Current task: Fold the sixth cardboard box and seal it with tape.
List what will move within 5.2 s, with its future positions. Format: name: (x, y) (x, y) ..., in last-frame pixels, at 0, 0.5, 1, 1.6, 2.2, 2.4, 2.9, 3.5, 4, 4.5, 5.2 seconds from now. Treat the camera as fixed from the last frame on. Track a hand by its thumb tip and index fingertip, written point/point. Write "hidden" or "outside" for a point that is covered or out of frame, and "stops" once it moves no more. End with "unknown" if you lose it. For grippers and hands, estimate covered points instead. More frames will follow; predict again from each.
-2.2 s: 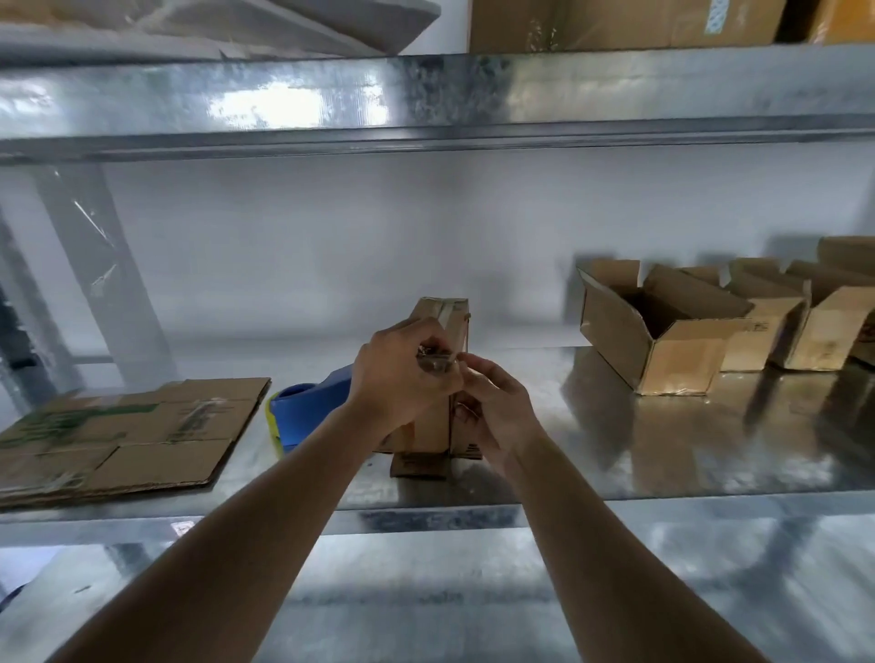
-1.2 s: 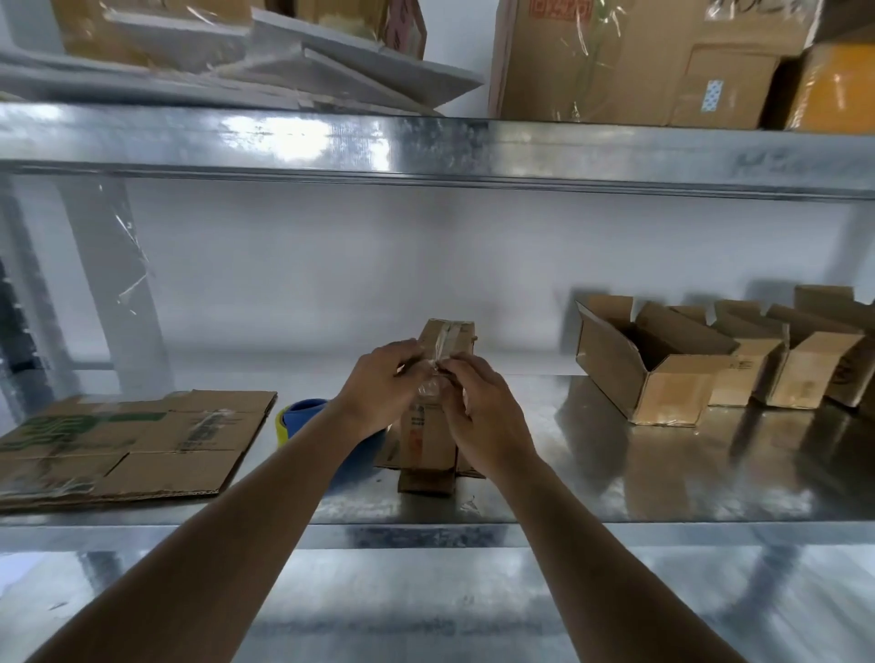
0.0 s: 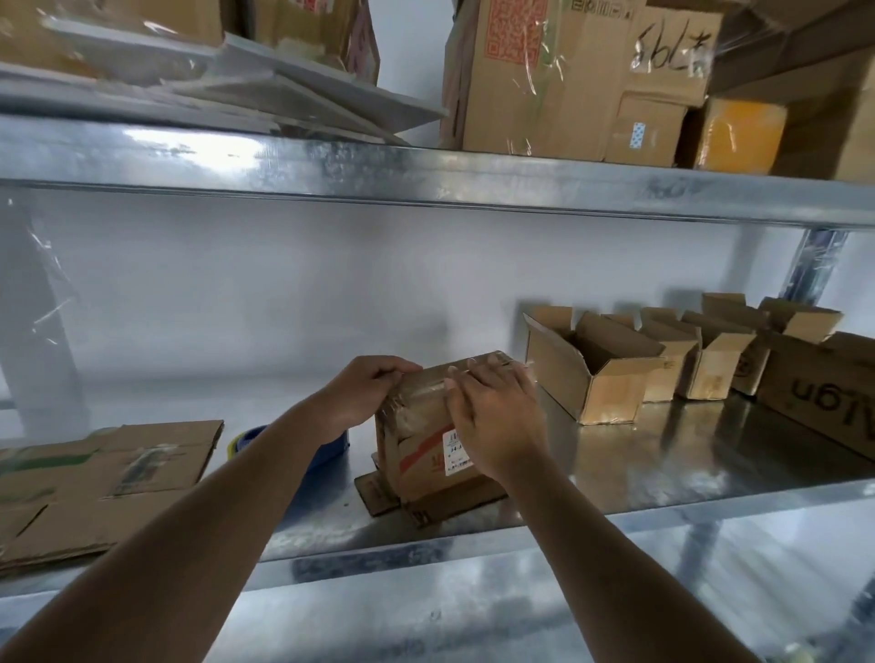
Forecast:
narrow cardboard box with red print: (440, 437) (457, 437) (465, 438) (478, 444) (520, 442) (523, 440) (520, 441) (531, 442) (525, 444) (514, 437) (500, 397)
left hand: (392, 373)/(421, 375) (411, 367)/(387, 385) (424, 376)/(400, 391) (505, 397)/(512, 378) (541, 400)/(551, 385) (538, 401)/(553, 389) (536, 391)/(565, 388) (538, 386)/(564, 385) (532, 387)/(553, 384) (504, 408)/(502, 363) (451, 384)/(457, 406)
right hand: (455, 380)/(454, 379) (500, 372)/(499, 383) (502, 375)/(505, 382) (558, 389)/(536, 403) (581, 388)/(558, 384) (581, 384)/(557, 387) (563, 394)/(546, 385) (594, 394)/(591, 376) (568, 414)/(574, 382) (521, 427)/(556, 377) (571, 391)/(562, 400)

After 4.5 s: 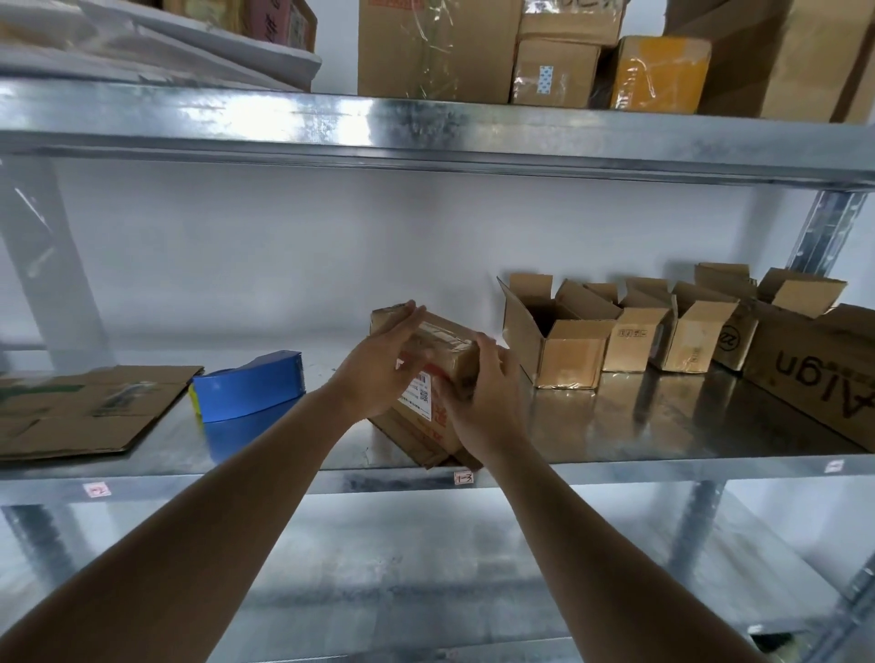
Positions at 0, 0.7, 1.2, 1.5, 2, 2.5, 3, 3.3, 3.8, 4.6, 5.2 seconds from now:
narrow cardboard box with red print: (429, 383) (407, 342) (394, 354) (399, 358) (421, 368) (421, 369) (513, 409) (714, 495) outside (860, 377) outside
left hand: (424, 356)/(428, 315) (370, 330)/(382, 354) (399, 349)/(395, 320) (414, 344)/(415, 321) (441, 350)/(423, 327) (437, 345)/(424, 324) (509, 361)/(495, 357) (657, 416)/(620, 393) outside/(846, 412) (830, 358)/(777, 339) (844, 333)/(787, 325)
right hand: (430, 372)/(474, 328) (484, 341)/(487, 353) (470, 375)/(483, 384) (430, 324)/(432, 305) (456, 343)/(483, 331) (463, 343)/(487, 324) (548, 354)/(568, 331) (708, 404)/(706, 366) outside (850, 349)/(851, 328) outside

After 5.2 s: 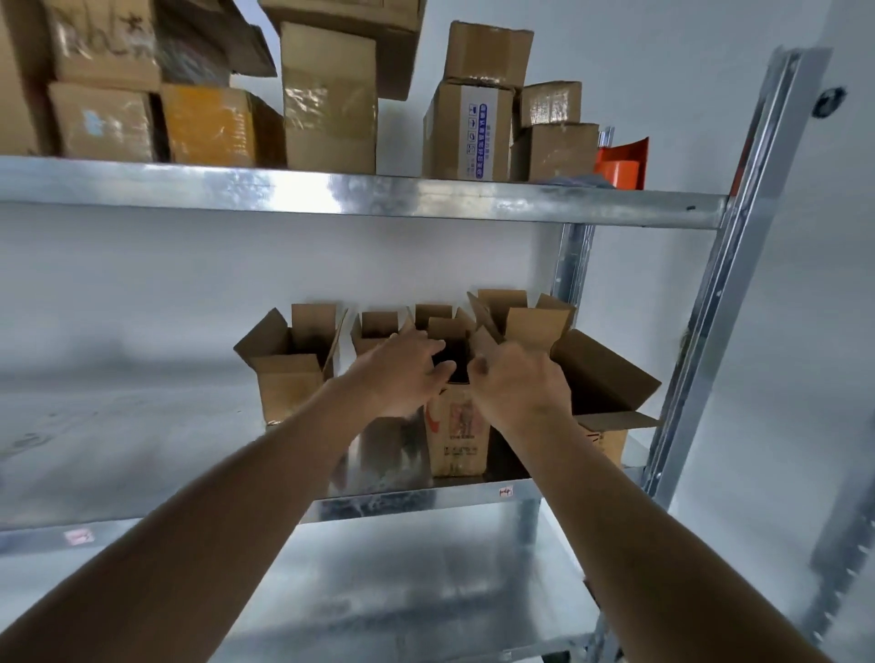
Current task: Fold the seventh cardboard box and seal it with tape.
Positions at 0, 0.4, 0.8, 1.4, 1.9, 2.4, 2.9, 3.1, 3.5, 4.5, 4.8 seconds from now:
left hand: (451, 365)/(434, 357) (383, 395)/(381, 382) (129, 476)/(135, 411) outside outside outside outside outside outside outside outside
right hand: (479, 352)/(490, 376) (407, 384)/(419, 390) (135, 457)/(187, 437) outside outside outside outside outside outside outside outside

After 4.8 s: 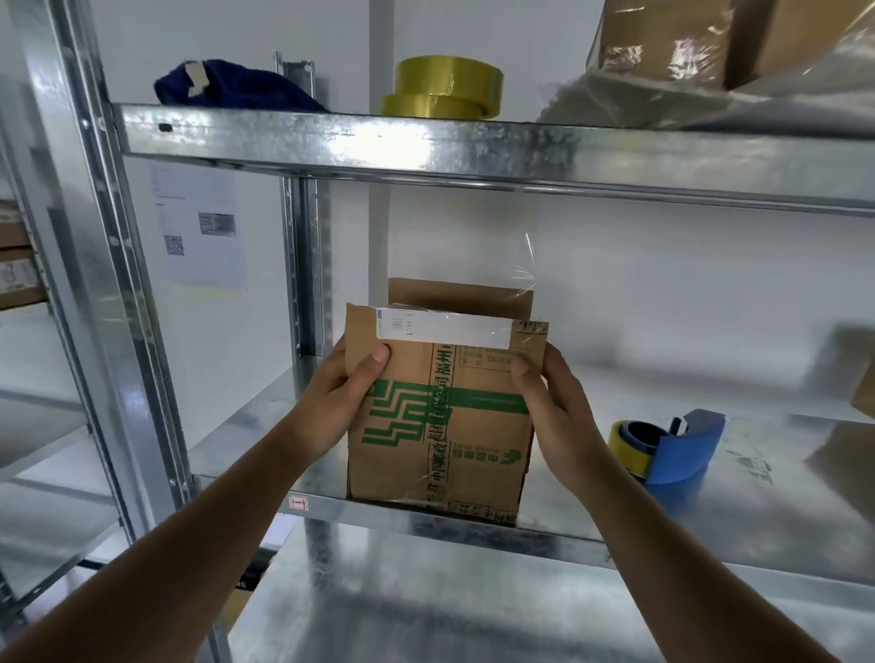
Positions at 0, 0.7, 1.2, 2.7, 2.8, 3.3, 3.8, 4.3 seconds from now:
cardboard box with green print: (442, 406) (435, 412) (435, 403) outside outside outside outside outside
left hand: (384, 343)/(394, 333) (383, 351)/(387, 318) (381, 374)/(388, 313) outside outside outside outside outside
right hand: (516, 361)/(501, 347) (512, 363)/(493, 369) (521, 371)/(516, 343) outside outside outside outside outside

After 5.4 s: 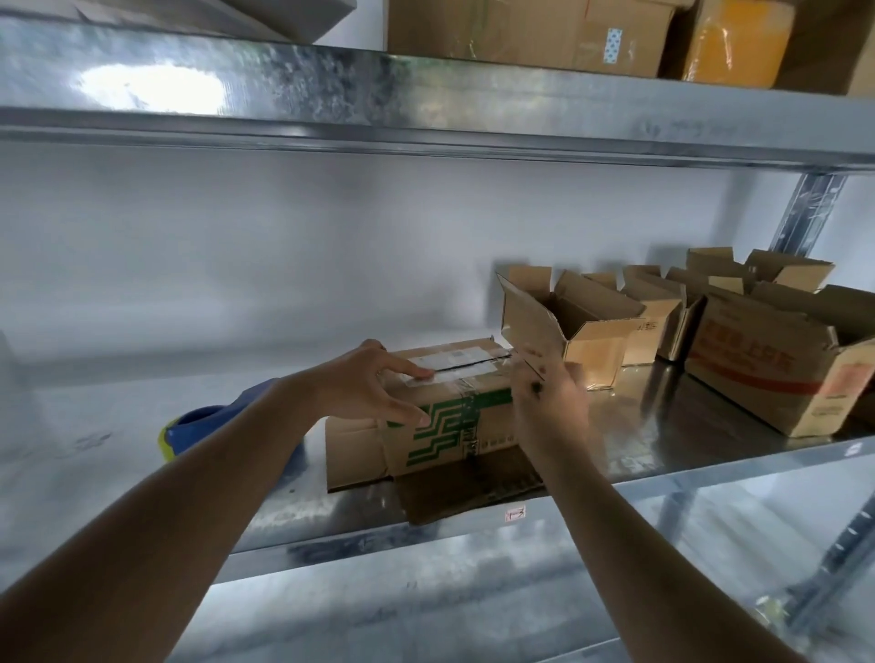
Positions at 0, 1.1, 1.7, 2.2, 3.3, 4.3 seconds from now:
cardboard box with green print: (448, 413) (433, 402) (434, 393) (456, 386) (414, 420) (392, 418)
blue tape dispenser: (219, 427) (219, 427) (219, 427) (219, 427) (219, 427) (246, 368)
left hand: (430, 417)/(433, 375) (392, 376)/(383, 360) (359, 394)/(354, 389) (396, 364)/(365, 348) (395, 380)/(401, 377) (235, 397)/(234, 330)
right hand: (521, 360)/(528, 348) (434, 426)/(421, 384) (433, 395)/(440, 365) (487, 362)/(478, 347) (421, 391)/(422, 384) (408, 384)/(410, 384)

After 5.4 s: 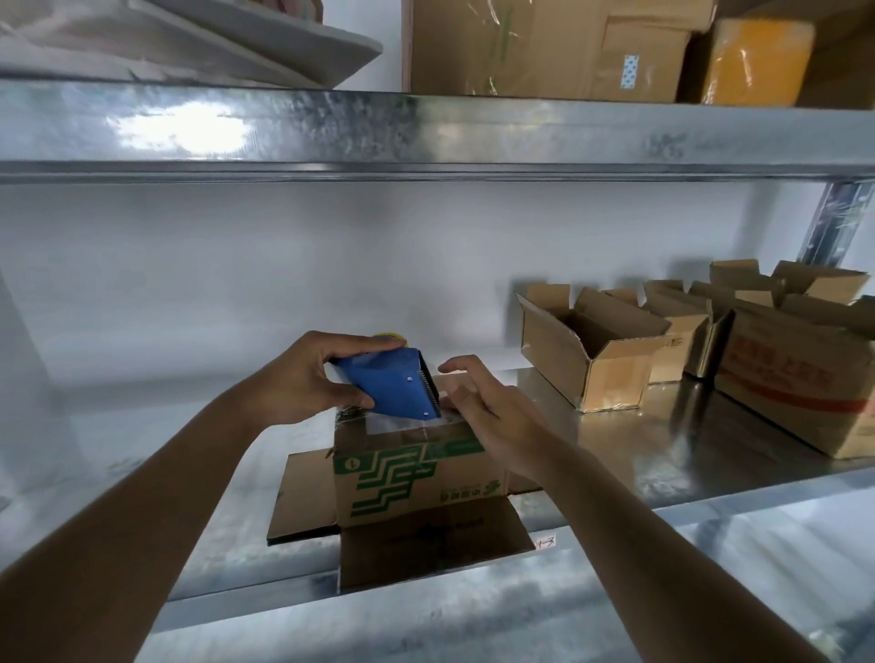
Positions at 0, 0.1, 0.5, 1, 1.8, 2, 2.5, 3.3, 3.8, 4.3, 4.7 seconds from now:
left hand: (366, 405)/(396, 341) (368, 405)/(397, 342) (374, 409)/(408, 349) (400, 381)/(420, 341) (411, 344)/(407, 335) (428, 342)/(415, 339) (429, 334)/(421, 336) (430, 346)/(425, 348) (432, 350)/(425, 354) (439, 355)/(427, 363) (439, 354)/(427, 365)
right hand: (452, 382)/(441, 372) (450, 381)/(439, 374) (455, 379)/(449, 379) (465, 377)/(458, 389) (497, 369)/(489, 387) (500, 377)/(499, 388) (510, 386)/(514, 393) (511, 384)/(509, 388) (503, 415)/(510, 419) (492, 412)/(501, 430) (494, 400)/(498, 390)

